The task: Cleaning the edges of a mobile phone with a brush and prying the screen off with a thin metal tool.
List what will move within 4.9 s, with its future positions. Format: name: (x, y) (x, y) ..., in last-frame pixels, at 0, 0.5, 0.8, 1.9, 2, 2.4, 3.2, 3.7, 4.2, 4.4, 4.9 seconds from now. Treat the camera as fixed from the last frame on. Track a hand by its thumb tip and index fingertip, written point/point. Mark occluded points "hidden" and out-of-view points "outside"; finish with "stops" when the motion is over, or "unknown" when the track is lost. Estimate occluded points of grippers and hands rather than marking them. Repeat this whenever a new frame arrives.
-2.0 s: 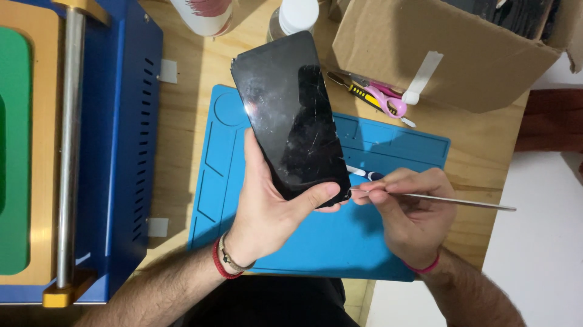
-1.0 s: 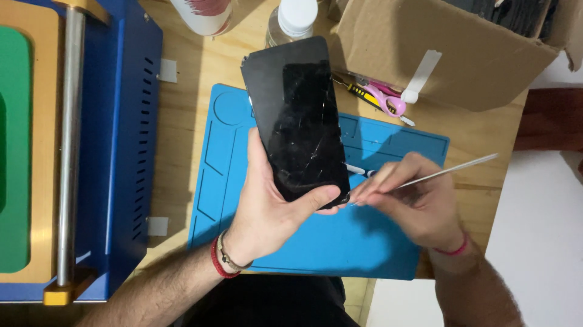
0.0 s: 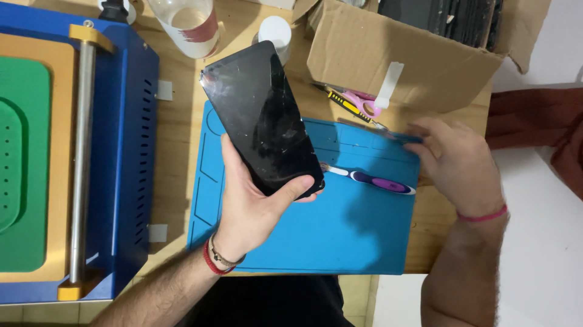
black cracked phone screen: (261, 120) (249, 118) (253, 120) (279, 129) (285, 131) (286, 130) (289, 133) (268, 122) (281, 138) (282, 163) (275, 187)
purple and white toothbrush: (368, 179) (376, 166) (385, 165) (385, 158) (409, 142) (368, 181) (367, 196) (400, 152) (380, 171) (424, 209) (362, 236)
left hand: (310, 180)/(262, 130) (301, 169)/(246, 121) (305, 173)/(248, 126) (316, 189)/(276, 132) (317, 191)/(281, 129) (320, 190)/(281, 129) (321, 189)/(281, 143) (314, 177)/(262, 129) (319, 192)/(276, 143) (320, 214)/(278, 162) (308, 237)/(255, 179)
right hand: (408, 145)/(413, 127) (382, 178)/(367, 173) (391, 159)/(384, 164) (372, 162)/(366, 156) (387, 151)/(379, 149) (371, 173)/(355, 173) (348, 182)/(344, 188) (376, 167)/(373, 156) (371, 185)/(353, 164) (429, 213)/(393, 206) (361, 242)/(365, 230)

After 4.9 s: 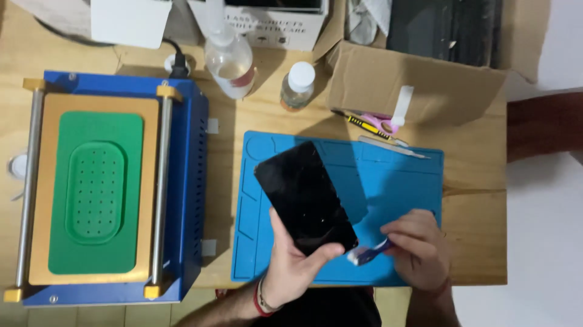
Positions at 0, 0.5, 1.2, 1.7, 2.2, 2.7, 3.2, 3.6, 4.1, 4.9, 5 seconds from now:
black cracked phone screen: (305, 200) (289, 178) (296, 182) (302, 184) (307, 185) (293, 179) (300, 142) (290, 144) (292, 164) stops
purple and white toothbrush: (389, 243) (403, 215) (396, 214) (392, 217) (410, 206) (439, 246) (431, 197) (427, 163) (410, 207) (395, 197) (422, 185)
left hand: (338, 245)/(287, 193) (328, 224)/(278, 179) (335, 231)/(281, 180) (336, 230)/(282, 180) (338, 235)/(291, 183) (332, 226)/(281, 179) (354, 199)/(290, 154) (341, 192)/(275, 152) (325, 208)/(272, 162) (329, 210)/(279, 160) (328, 211)/(278, 161)
right hand: (389, 248)/(392, 237) (407, 216)/(391, 212) (404, 215)/(373, 218) (400, 217)/(366, 222) (396, 218)/(369, 214) (404, 219)/(408, 226) (375, 199)/(381, 202) (419, 171)/(387, 164) (403, 201)/(398, 203) (396, 199)/(379, 199) (411, 188)/(399, 190)

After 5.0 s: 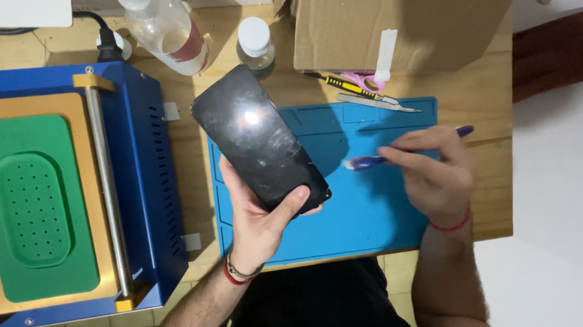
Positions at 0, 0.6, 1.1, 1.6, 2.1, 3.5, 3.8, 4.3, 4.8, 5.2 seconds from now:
black cracked phone screen: (261, 141) (251, 141) (253, 144) (244, 142) (251, 143) (256, 145) (236, 153) (242, 157) (250, 154) (247, 144)
thin metal scalpel: (379, 104) (379, 104) (379, 104) (379, 104) (379, 104) (379, 104) (379, 104) (379, 104) (385, 112) (430, 118)
purple and white toothbrush: (409, 150) (418, 154) (380, 167) (388, 164) (402, 157) (377, 166) (369, 155) (285, 115) (286, 107) (286, 107)
left hand: (306, 192)/(244, 144) (290, 183)/(237, 144) (284, 178)/(240, 143) (283, 177)/(221, 143) (287, 178)/(236, 143) (285, 182)/(237, 141) (278, 190)/(217, 152) (277, 193)/(219, 155) (284, 192)/(234, 150) (280, 182)/(228, 144)
right hand: (397, 155)/(383, 158) (406, 146)/(406, 140) (379, 164)/(368, 154) (387, 161)/(379, 166) (396, 151)/(386, 160) (379, 169)/(364, 165) (371, 159)/(359, 146) (297, 124)/(281, 112) (390, 118)/(394, 113) (451, 127)/(444, 125)

